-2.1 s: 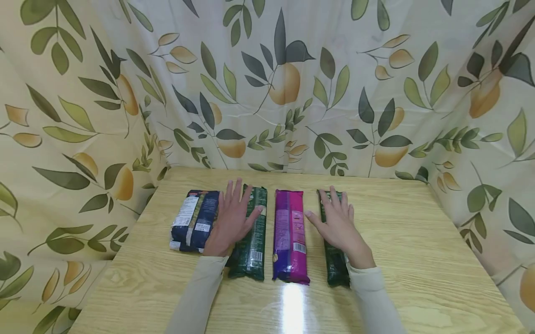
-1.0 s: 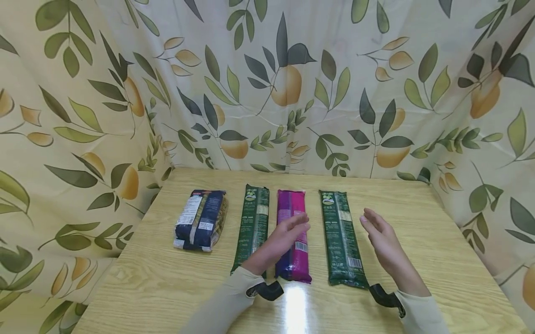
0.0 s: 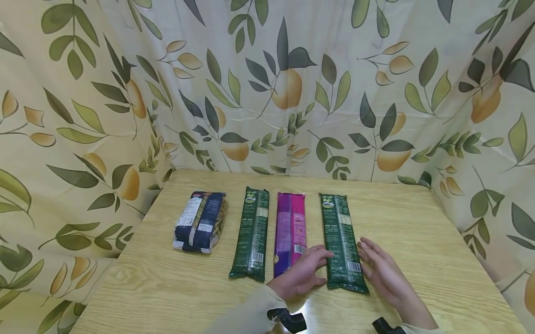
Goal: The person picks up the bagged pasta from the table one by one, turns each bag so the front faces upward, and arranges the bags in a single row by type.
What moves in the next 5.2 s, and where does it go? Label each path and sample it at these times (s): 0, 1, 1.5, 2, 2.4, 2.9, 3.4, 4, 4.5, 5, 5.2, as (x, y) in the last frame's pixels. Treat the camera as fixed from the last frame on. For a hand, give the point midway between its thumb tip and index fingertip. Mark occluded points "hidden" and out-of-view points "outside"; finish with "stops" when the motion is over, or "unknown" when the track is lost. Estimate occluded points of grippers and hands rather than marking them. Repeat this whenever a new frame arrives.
green Olivoila spaghetti bag: (340, 240) (341, 240) (341, 242) (341, 242) (341, 240) (341, 243) (341, 243) (343, 244) (349, 244) (353, 243) (355, 244)
left hand: (339, 249) (342, 251) (343, 253) (342, 249) (344, 248) (343, 253) (343, 256) (346, 255) (349, 255) (355, 257) (357, 258)
right hand: (371, 240) (373, 242) (374, 242) (375, 242) (375, 243) (369, 247) (366, 252) (369, 253) (374, 252) (379, 252) (380, 251)

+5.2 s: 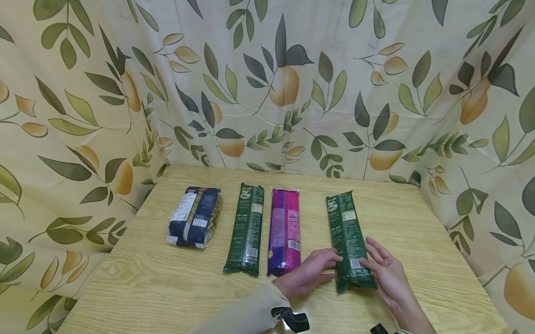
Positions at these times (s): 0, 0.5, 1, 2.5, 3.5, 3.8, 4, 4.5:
green Olivoila spaghetti bag: (348, 239) (347, 238) (343, 235) (328, 233) (323, 235) stops
right hand: (371, 247) (369, 245) (361, 243) (338, 248) (350, 245) (355, 246) (356, 246) (352, 243)

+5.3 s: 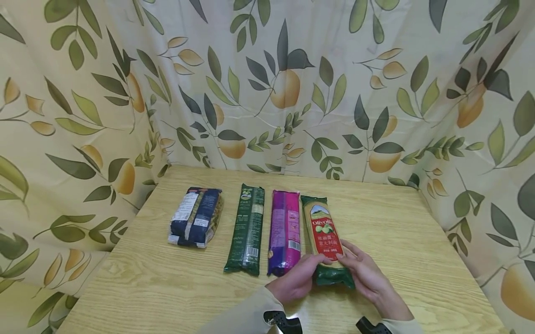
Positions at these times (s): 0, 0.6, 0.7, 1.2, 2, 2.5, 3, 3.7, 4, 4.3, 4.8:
green Olivoila spaghetti bag: (325, 239) (327, 239) (328, 238) (334, 236) (340, 235) stops
left hand: (343, 258) (334, 248) (335, 247) (340, 243) (351, 243) (352, 243) (339, 239) (297, 195) (286, 192) (284, 193) (282, 199)
right hand: (348, 246) (351, 246) (353, 246) (358, 244) (364, 244) (363, 244) (372, 234) (357, 193) (342, 186) (336, 188) (329, 195)

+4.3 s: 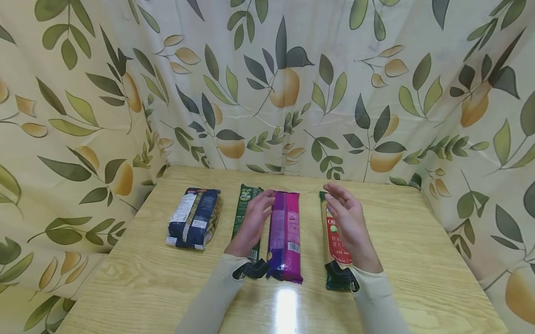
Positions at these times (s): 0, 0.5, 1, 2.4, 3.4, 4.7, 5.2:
pink and purple spaghetti bag: (285, 236) (285, 236) (285, 236) (285, 235) (287, 235) (289, 231) (295, 229)
left hand: (283, 194) (281, 200) (285, 209) (289, 210) (291, 211) (293, 212) (298, 215)
right hand: (336, 189) (329, 196) (318, 206) (312, 212) (304, 216) (307, 220) (312, 218)

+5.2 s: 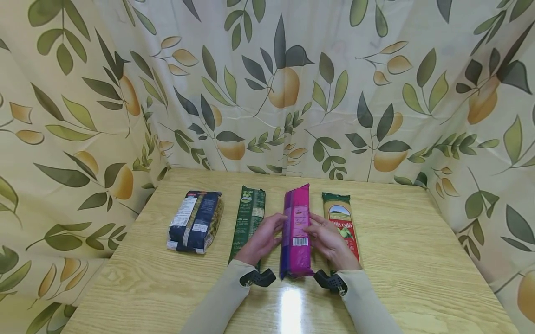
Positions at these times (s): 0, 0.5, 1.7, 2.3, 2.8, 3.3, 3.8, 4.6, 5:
pink and purple spaghetti bag: (297, 231) (299, 230) (295, 229) (287, 228) stops
right hand: (315, 219) (317, 218) (311, 216) (304, 217) (302, 219) (302, 219) (304, 221) (306, 220) (307, 219)

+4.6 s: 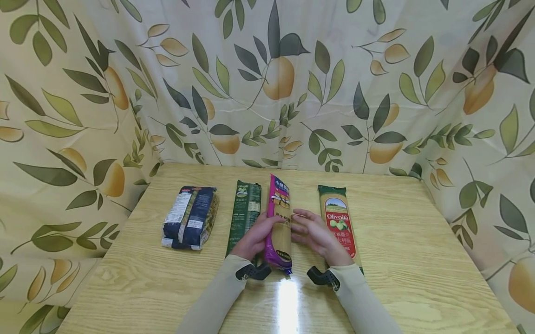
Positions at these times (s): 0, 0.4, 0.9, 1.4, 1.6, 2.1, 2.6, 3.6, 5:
pink and purple spaghetti bag: (279, 223) (283, 222) (283, 221) (285, 221) (287, 221) (289, 221) (292, 224) (295, 225) (296, 227)
right hand: (303, 214) (304, 213) (302, 216) (305, 215) (308, 214) (309, 214) (312, 215) stops

